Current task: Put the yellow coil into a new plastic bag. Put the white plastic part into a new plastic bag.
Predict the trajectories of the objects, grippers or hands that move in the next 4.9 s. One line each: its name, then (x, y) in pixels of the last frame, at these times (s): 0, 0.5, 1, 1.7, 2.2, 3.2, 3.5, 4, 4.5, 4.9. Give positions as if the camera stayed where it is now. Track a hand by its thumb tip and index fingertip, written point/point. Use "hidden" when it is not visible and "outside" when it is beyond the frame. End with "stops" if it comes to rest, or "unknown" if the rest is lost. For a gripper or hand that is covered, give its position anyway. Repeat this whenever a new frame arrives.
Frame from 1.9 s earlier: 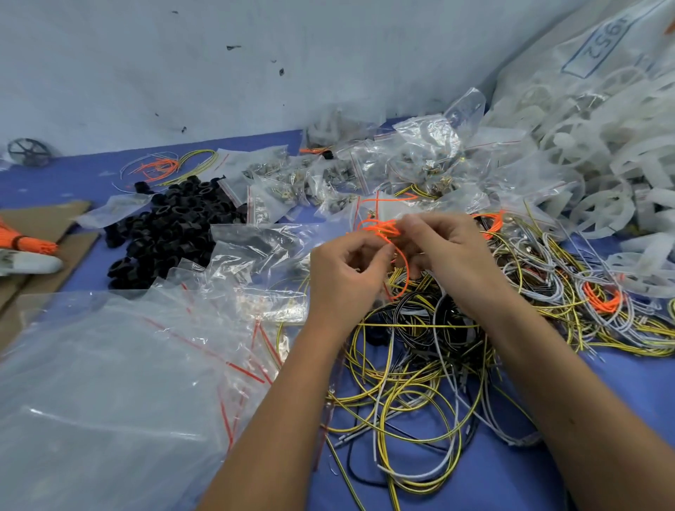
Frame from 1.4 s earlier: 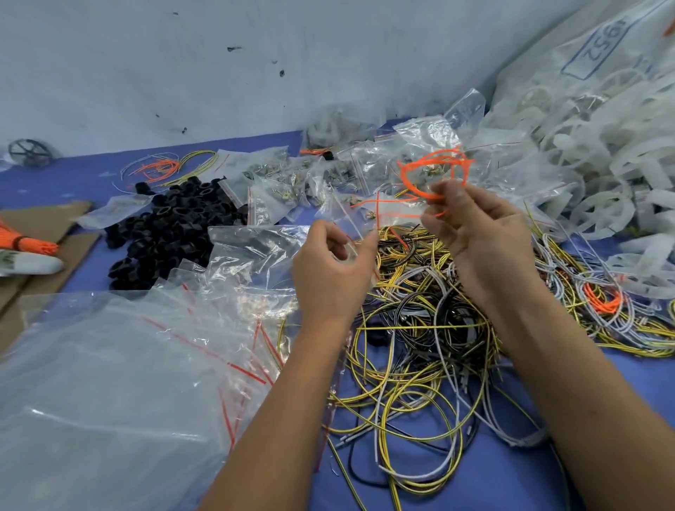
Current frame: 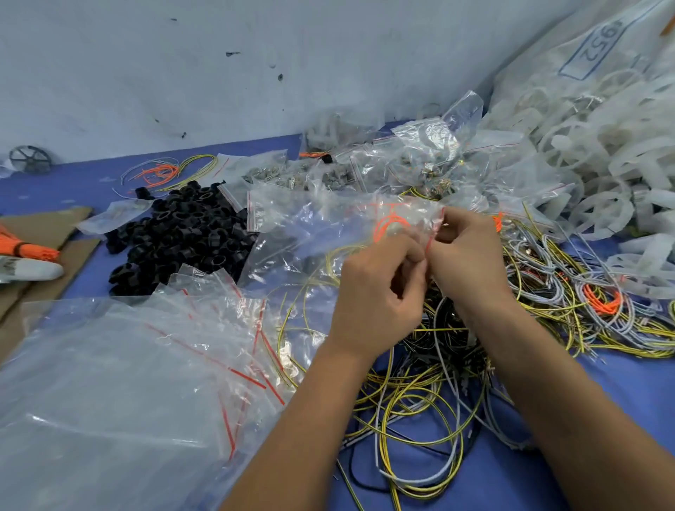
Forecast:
clear zip bag with red seal: (327, 242) (332, 235) (302, 249) (308, 226) (310, 227) (306, 233) (306, 234) (304, 244) (313, 243) (325, 242)
orange cord coil: (390, 229) (331, 263) (309, 268) hidden hidden hidden hidden hidden (313, 258) (329, 269)
black wire coil: hidden hidden hidden hidden (424, 244) (448, 228) (448, 257) (424, 232) (426, 245) hidden
left hand: (412, 259)/(411, 266) (400, 253)/(400, 260) (372, 244)/(371, 255) (303, 242)/(303, 247) (312, 241)/(313, 246) (329, 244)/(331, 244) (320, 241)/(320, 234) (364, 245)/(352, 228) (374, 245)/(375, 250) (393, 248)/(395, 258)
right hand: (407, 235)/(411, 236) (423, 197)/(358, 236) (427, 199)/(406, 220) (397, 268)/(380, 253) (412, 234)/(413, 237) (454, 197)/(451, 208) (436, 220)/(438, 230) (431, 205)/(426, 203) (438, 215)/(431, 221) (403, 269)/(385, 260)

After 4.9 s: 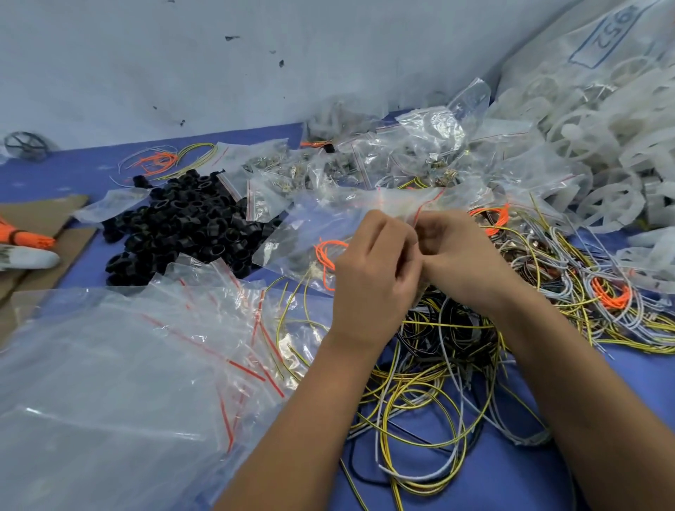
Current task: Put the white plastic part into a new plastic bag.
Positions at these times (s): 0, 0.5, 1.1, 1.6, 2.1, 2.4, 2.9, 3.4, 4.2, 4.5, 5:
clear zip bag with red seal: (327, 232) (319, 238) (307, 241) (299, 235) (302, 237) (307, 233) (300, 234) (298, 228) (326, 237) (324, 240) (337, 247)
orange cord coil: (330, 259) (320, 261) (300, 262) (292, 258) (296, 260) (302, 257) (296, 254) (293, 244) (320, 267) (321, 266) (333, 298)
yellow wire coil: hidden (405, 224) (405, 224) (405, 225) (447, 191) (460, 190) (432, 219) (431, 257) hidden hidden (348, 269)
left hand: (397, 239)/(399, 249) (391, 246)/(388, 248) (356, 258)/(355, 256) (349, 240)/(345, 236) (373, 224)/(355, 238) (372, 246)/(372, 252) (353, 235)/(354, 239) (346, 230)/(347, 237) (395, 239)/(392, 248) (394, 234)/(390, 245) (439, 231)/(435, 238)
right hand: (406, 261)/(389, 250) (420, 228)/(413, 222) (436, 231)/(450, 201) (422, 242)/(400, 230) (489, 171)/(483, 170) (498, 164)/(488, 165) (458, 184)/(454, 195) (447, 231)/(444, 240) (412, 234)/(407, 233) (412, 234)/(424, 213) (423, 237)/(413, 246)

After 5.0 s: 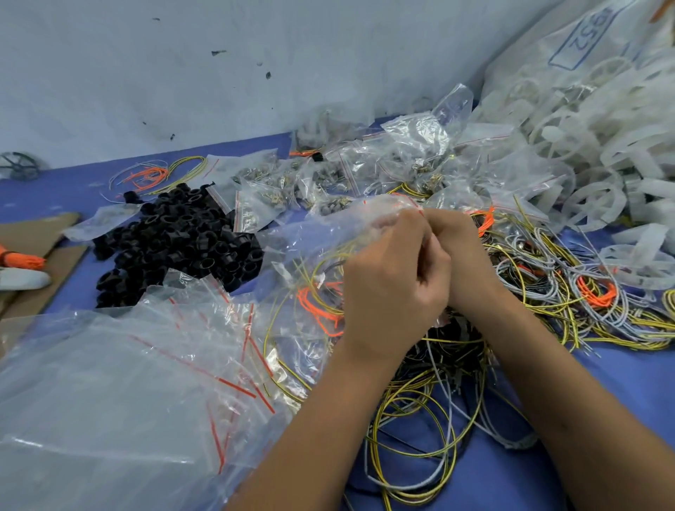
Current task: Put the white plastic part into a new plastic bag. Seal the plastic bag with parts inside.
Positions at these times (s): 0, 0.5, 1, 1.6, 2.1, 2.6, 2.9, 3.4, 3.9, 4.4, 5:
clear zip bag with red seal: (322, 258) (348, 260) (412, 255) (409, 254) (425, 247) (426, 252) (405, 248) (404, 246) (401, 248) (397, 248) (425, 248)
orange cord coil: (320, 309) (329, 300) (384, 286) (387, 289) (405, 286) (396, 295) (374, 296) (370, 295) (371, 298) (377, 300) (392, 293)
yellow wire coil: (335, 279) (343, 277) (389, 263) (390, 266) (406, 264) (383, 271) (364, 274) (360, 271) (361, 274) (365, 276) (379, 269)
white plastic wheel part: hidden hidden outside (516, 198) (465, 229) (411, 261) (415, 246) (414, 248) (411, 244) (405, 253) (417, 257)
white plastic wheel part: hidden hidden (636, 201) (636, 201) (636, 201) (636, 201) (623, 201) (608, 201) (576, 184) (506, 205) (447, 233)
left hand: (421, 239)/(417, 246) (433, 229)/(430, 216) (513, 231)/(517, 223) (472, 215)/(473, 204) (515, 209)/(530, 200) (550, 231)/(564, 218) (496, 220)/(500, 213) (495, 226)/(501, 217) (484, 216)/(484, 209) (460, 209)/(463, 203) (537, 223)/(553, 213)
right hand: (408, 244)/(398, 254) (459, 194)/(453, 192) (645, 241)/(645, 220) (542, 206)/(532, 207) (504, 225)/(513, 229) (491, 266)/(494, 269) (570, 200)/(560, 191) (574, 230)/(584, 213) (580, 191)/(613, 178) (515, 216)/(521, 184) (488, 249)/(500, 251)

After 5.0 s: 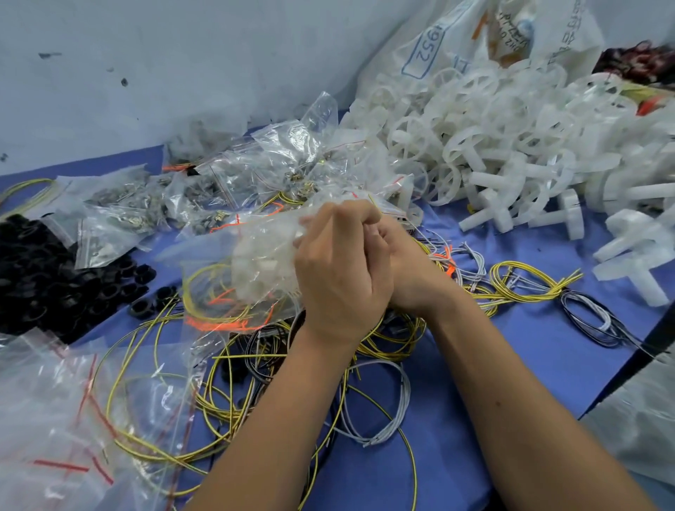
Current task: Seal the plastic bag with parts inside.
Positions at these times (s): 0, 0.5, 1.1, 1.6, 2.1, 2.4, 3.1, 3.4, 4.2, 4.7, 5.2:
clear zip bag with red seal: (258, 266) (246, 272) (151, 285) (219, 279) (174, 318) (203, 265) (152, 301) (143, 302) (160, 299) (171, 299) (169, 301)
orange cord coil: (227, 319) (199, 328) (192, 350) (187, 365) (161, 376) (112, 373) (128, 373) (117, 375) (130, 375) (141, 376) (133, 377)
yellow wire coil: (214, 294) (194, 304) (78, 399) (122, 366) (145, 348) (136, 346) (110, 343) (104, 344) (104, 348) (117, 349) (109, 350)
white plastic wheel part: (251, 276) (233, 290) (117, 334) hidden hidden hidden (134, 315) (120, 321) (128, 326) (142, 325) (132, 328)
white plastic wheel part: (276, 248) (264, 272) (129, 283) hidden hidden hidden hidden hidden (134, 285) (149, 286) (138, 289)
small packet of metal hardware: hidden hidden hidden hidden hidden hidden hidden hidden (286, 158) (321, 187) (322, 196)
left hand: (362, 226)/(368, 216) (337, 210)/(340, 202) (231, 147)/(236, 136) (128, 241)/(143, 272) (258, 258)/(239, 263) (169, 254)/(172, 255) (197, 242)/(210, 239) (175, 239)/(186, 224) (205, 247)/(207, 274) (242, 265)/(202, 257) (197, 257)/(201, 274)
right hand: (337, 254)/(341, 255) (331, 266)/(332, 273) (198, 270)/(154, 282) (252, 194)/(227, 236) (271, 220)/(264, 207) (245, 238)/(262, 219) (211, 248)/(198, 221) (201, 249)/(189, 215) (274, 156)/(268, 158) (326, 179)/(329, 179) (296, 204)/(328, 182)

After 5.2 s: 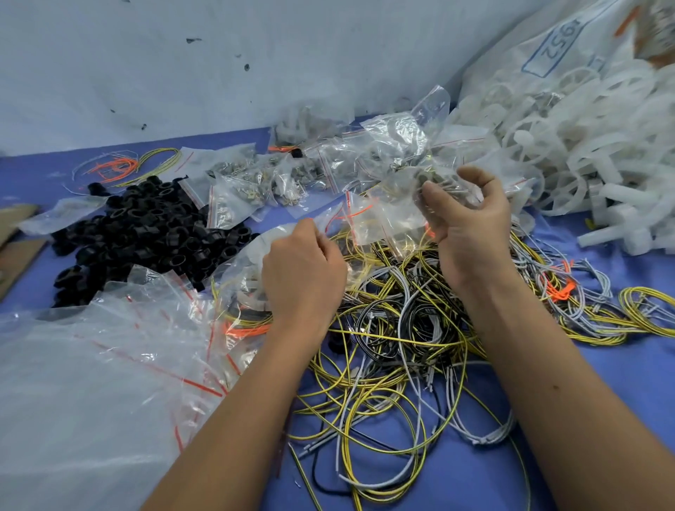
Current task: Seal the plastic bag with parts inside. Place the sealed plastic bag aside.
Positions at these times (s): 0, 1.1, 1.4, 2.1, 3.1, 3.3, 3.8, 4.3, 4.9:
clear zip bag with red seal: (274, 269) (271, 275) (281, 272) (279, 297) (280, 294) (280, 294) (280, 294) (280, 294) (309, 281)
orange cord coil: (246, 330) (246, 325) (254, 319) (237, 359) (255, 346) stops
yellow wire coil: (232, 302) hidden hidden hidden (333, 268) (333, 268) (333, 268) (333, 268) (339, 266)
white plastic wheel part: (249, 287) (252, 289) (262, 288) (251, 316) (245, 313) (245, 313) (245, 313) (245, 313) (264, 309)
white plastic wheel part: (264, 253) (259, 263) (272, 261) (248, 280) (238, 275) (238, 275) (238, 275) (238, 275) hidden
small packet of metal hardware: (443, 190) hidden hidden hidden (288, 287) (288, 287) (288, 287) (288, 287) (294, 291)
black plastic cap: hidden hidden hidden hidden (246, 238) (252, 239) (265, 241) (368, 200) (356, 238)
left hand: (318, 232)/(317, 248) (336, 199)/(334, 223) (362, 214)/(355, 235) (368, 208)/(358, 227) (157, 220)/(188, 234) (174, 222)/(196, 235) (173, 221)/(199, 234) (268, 186)/(272, 195) (334, 232)/(345, 226)
right hand: (422, 194)/(456, 176) (338, 253)/(330, 257) (346, 242)/(342, 260) (356, 207)/(318, 234) (247, 203)/(240, 211) (245, 226)/(232, 226) (269, 232)/(269, 225) (369, 196)/(366, 186) (357, 248)/(360, 237)

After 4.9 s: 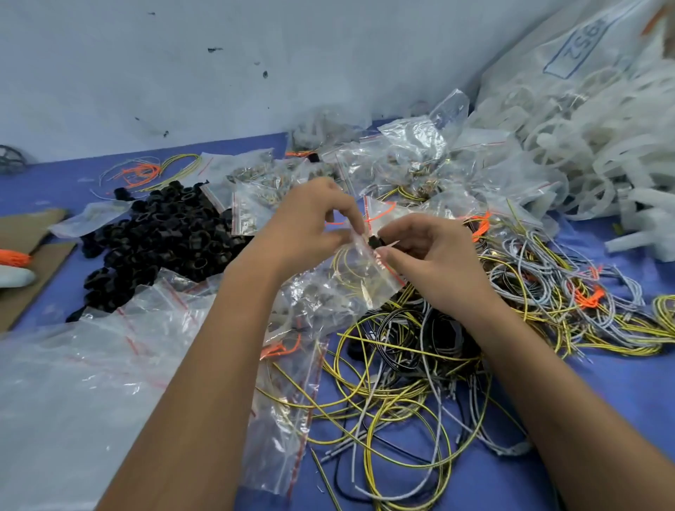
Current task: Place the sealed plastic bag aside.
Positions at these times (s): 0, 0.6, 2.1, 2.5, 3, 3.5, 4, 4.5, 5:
clear zip bag with red seal: (327, 284) (349, 276) (342, 270) (350, 264) (354, 257) (380, 306) (379, 308) (381, 317) (381, 317)
orange cord coil: (280, 349) (301, 332) (331, 356) (344, 345) (393, 345) (440, 380) (441, 377) (443, 381) (443, 383)
white plastic wheel part: (283, 312) (303, 307) (314, 321) (327, 315) (357, 309) (401, 364) stops
white plastic wheel part: hidden hidden (297, 290) (301, 285) (314, 284) (351, 347) (350, 348) (350, 354) (350, 354)
small packet of metal hardware: (314, 295) hidden (367, 247) (378, 247) (373, 255) (377, 307) (374, 305) (380, 307) (380, 307)
black plastic cap: (377, 242) hidden (345, 282) (348, 275) (384, 284) (414, 329) stops
left hand: (354, 236)/(365, 230) (384, 216)/(391, 207) (346, 211)/(355, 238) (332, 226)/(331, 230) (314, 196)/(312, 191) (316, 212)/(324, 225) (305, 239)/(298, 236) (385, 223)/(380, 224) (384, 221)/(380, 224)
right hand: (377, 252)/(380, 242) (364, 265)/(357, 257) (405, 200)/(391, 198) (415, 199)/(419, 174) (396, 213)/(393, 220) (398, 218)/(399, 214) (418, 202)/(409, 214) (391, 214)/(391, 219) (395, 212)/(395, 215)

